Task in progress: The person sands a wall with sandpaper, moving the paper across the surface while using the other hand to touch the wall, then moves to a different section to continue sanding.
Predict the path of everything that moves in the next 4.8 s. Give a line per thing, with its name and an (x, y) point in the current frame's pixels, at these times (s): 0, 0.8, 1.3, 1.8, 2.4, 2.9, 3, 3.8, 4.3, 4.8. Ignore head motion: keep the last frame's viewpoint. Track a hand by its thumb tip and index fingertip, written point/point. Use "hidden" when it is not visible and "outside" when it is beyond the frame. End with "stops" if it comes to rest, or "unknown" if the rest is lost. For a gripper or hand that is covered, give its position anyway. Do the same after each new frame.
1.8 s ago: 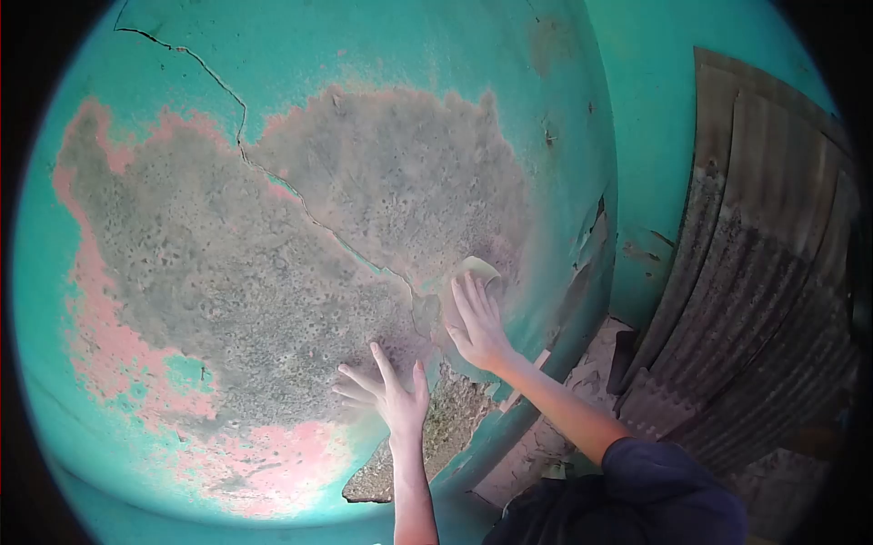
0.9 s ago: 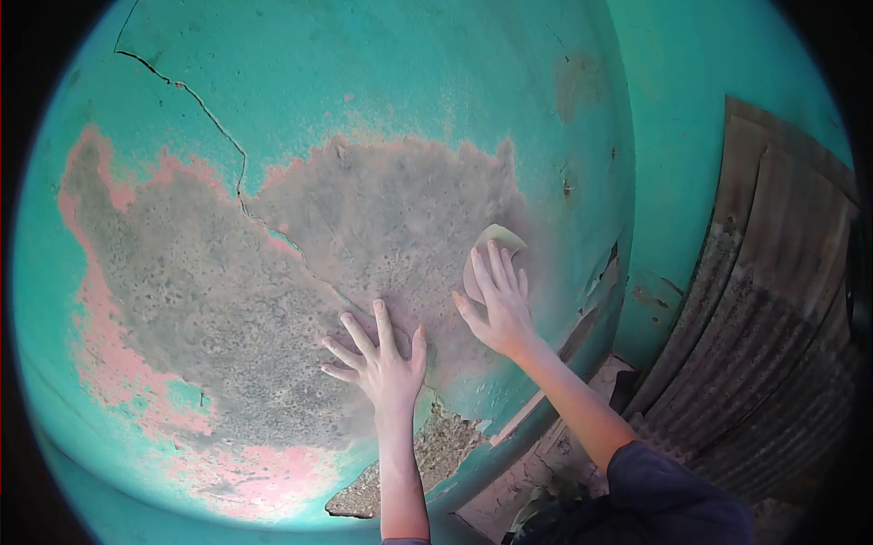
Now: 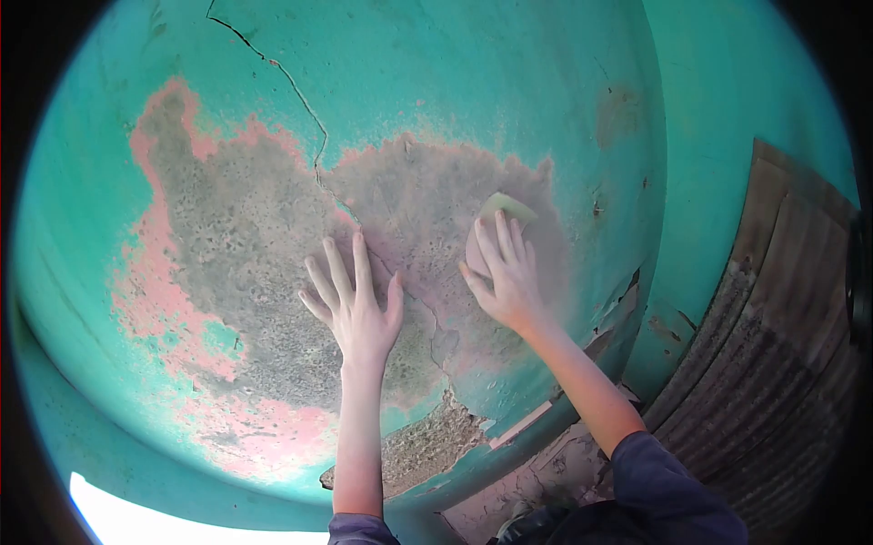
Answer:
pale green sandpaper sheet: (499, 232) (480, 160) (483, 172) (483, 136) (493, 170) (486, 146) (486, 162) (485, 145) (481, 148) (479, 175)
right hand: (468, 276)/(481, 222) (444, 205)/(462, 147) (456, 219)/(462, 166) (454, 175)/(463, 130) (484, 204)/(467, 166) (483, 178)/(463, 140) (486, 195)/(466, 154) (480, 182)/(462, 139) (478, 184)/(459, 140) (476, 209)/(453, 166)

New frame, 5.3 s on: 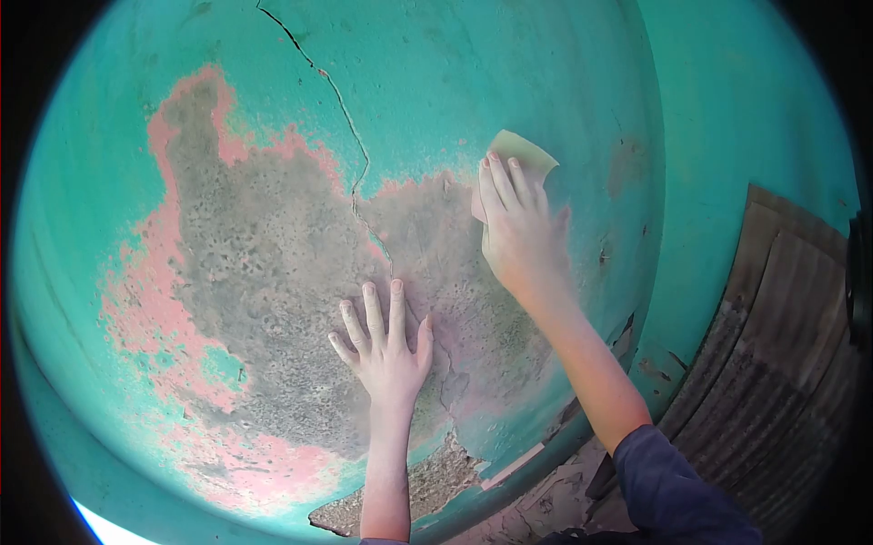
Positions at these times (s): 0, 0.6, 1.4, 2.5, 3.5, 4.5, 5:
pale green sandpaper sheet: (511, 176) (513, 195) (476, 309) (369, 355) (404, 394) (373, 406) (293, 393)
right hand: (502, 217)/(493, 165) (509, 232)/(493, 185) (467, 347)/(442, 310) (361, 392)/(338, 352) (398, 417)/(378, 381) (368, 431)/(347, 398) (302, 419)/(264, 388)

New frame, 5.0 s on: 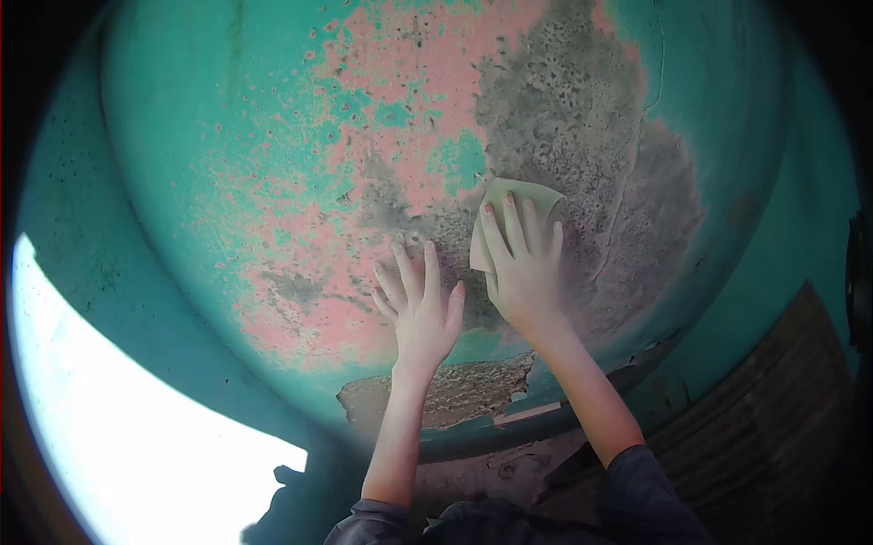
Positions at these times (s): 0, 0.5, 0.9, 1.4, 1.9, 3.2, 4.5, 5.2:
pale green sandpaper sheet: (514, 225) (536, 175) (510, 126) (509, 121) (527, 134) (544, 113) (559, 72) (567, 68)
right hand: (494, 257)/(487, 205) (532, 211)/(507, 164) (522, 167)/(482, 127) (530, 162)/(488, 125) (538, 171)/(503, 127) (535, 153)/(518, 97) (560, 112)/(536, 60) (551, 108)/(531, 59)

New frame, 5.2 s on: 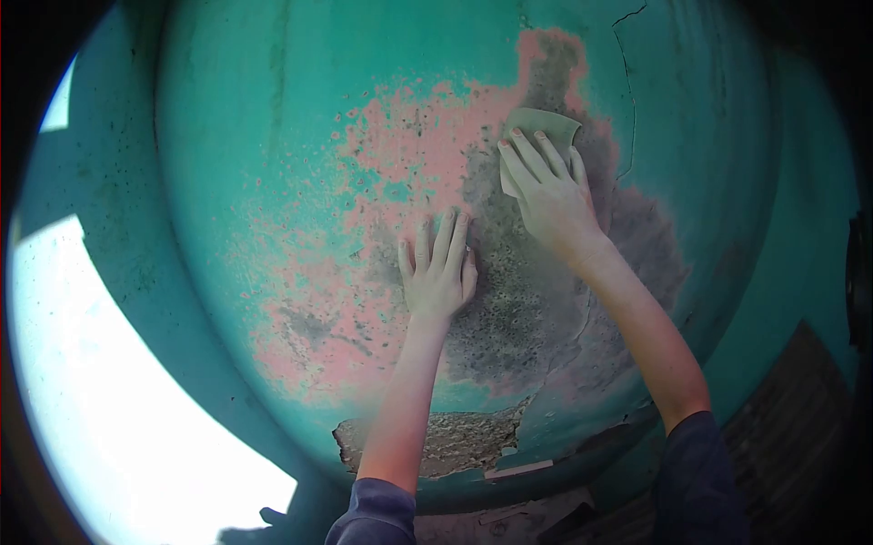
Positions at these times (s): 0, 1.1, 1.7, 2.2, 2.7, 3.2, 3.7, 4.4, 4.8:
pale green sandpaper sheet: (537, 151) (522, 135) (538, 122) (513, 144) (525, 125) (575, 157) (568, 237) (572, 299) (500, 347)
right hand: (525, 187)/(507, 145) (507, 174)/(492, 127) (513, 156)/(503, 110) (500, 178)/(486, 135) (503, 165)/(498, 117) (550, 192)/(546, 146) (541, 271)/(535, 232) (538, 329)/(538, 291) (498, 366)/(487, 333)

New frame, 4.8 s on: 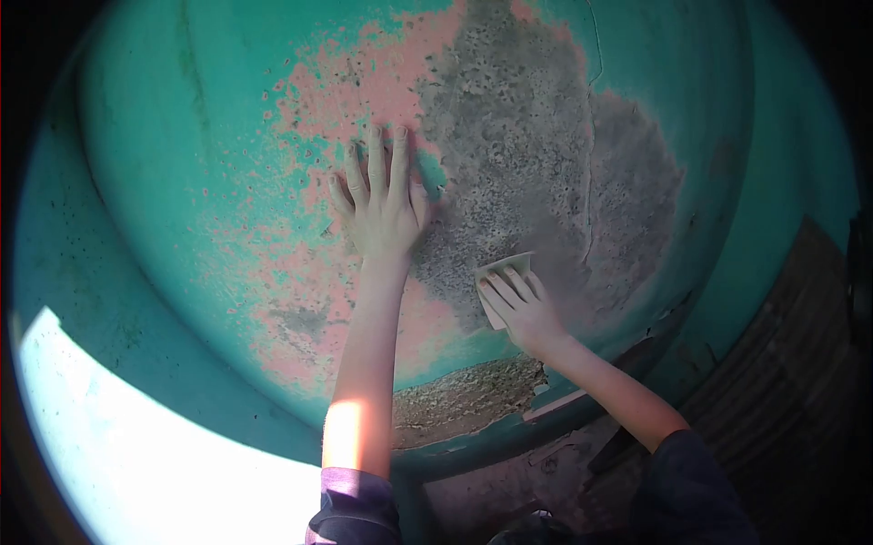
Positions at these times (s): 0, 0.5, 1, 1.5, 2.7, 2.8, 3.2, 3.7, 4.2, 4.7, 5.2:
pale green sandpaper sheet: (506, 287) (488, 191) (505, 249) (530, 242) (431, 293) (430, 292) (334, 302) (348, 345) (356, 355) (350, 345) (367, 347)
left hand: (411, 177)/(402, 131) (409, 178)/(401, 133) (406, 184)/(391, 140) (408, 185)/(392, 142) (471, 322)/(421, 297) (475, 310)/(417, 289) (373, 290)/(323, 297) (377, 330)/(340, 331) (383, 338)/(348, 339) (381, 335)/(345, 327) (395, 344)/(361, 327)
right hand: (510, 309)/(489, 276) (501, 214)/(479, 167) (502, 278)/(481, 241) (508, 274)/(503, 232) (474, 287)/(444, 280) (478, 279)/(443, 267) (464, 273)/(443, 265) (466, 270)/(446, 267) (409, 306)/(383, 295) stops

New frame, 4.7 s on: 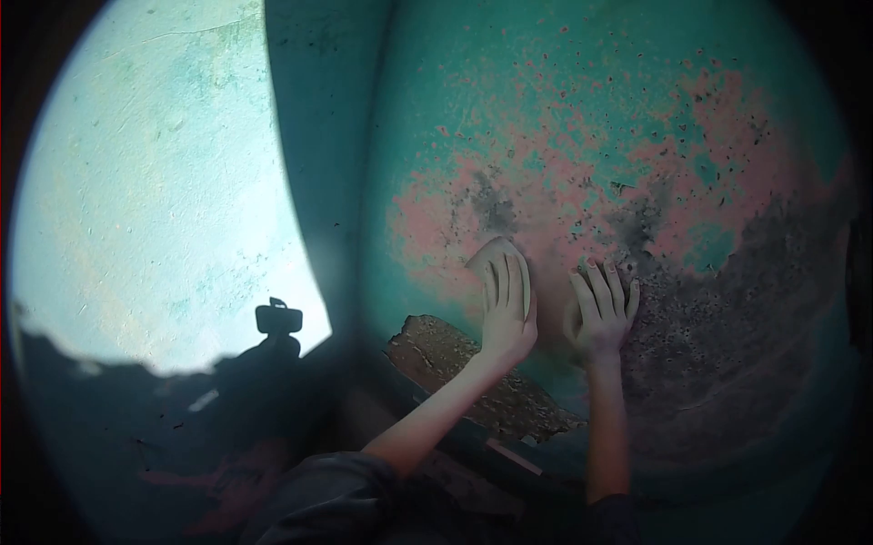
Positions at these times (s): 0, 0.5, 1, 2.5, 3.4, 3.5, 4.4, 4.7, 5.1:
pale green sandpaper sheet: (499, 272) (509, 290) (480, 222) (491, 303) (481, 328) (464, 309) (530, 349) stops
left hand: (531, 295)/(515, 256) (530, 313)/(525, 271) (509, 262)/(503, 210) (519, 317)/(502, 281) (504, 345)/(484, 315) (490, 329)/(468, 301) (553, 367)/(536, 340) (561, 373)/(543, 347) (563, 367)/(543, 339)
right hand: (579, 298)/(577, 271) (584, 300)/(579, 277) (591, 308)/(586, 288) (594, 308)/(586, 288) (589, 303)/(585, 285) (588, 309)/(583, 289) (680, 365)/(690, 345) stops

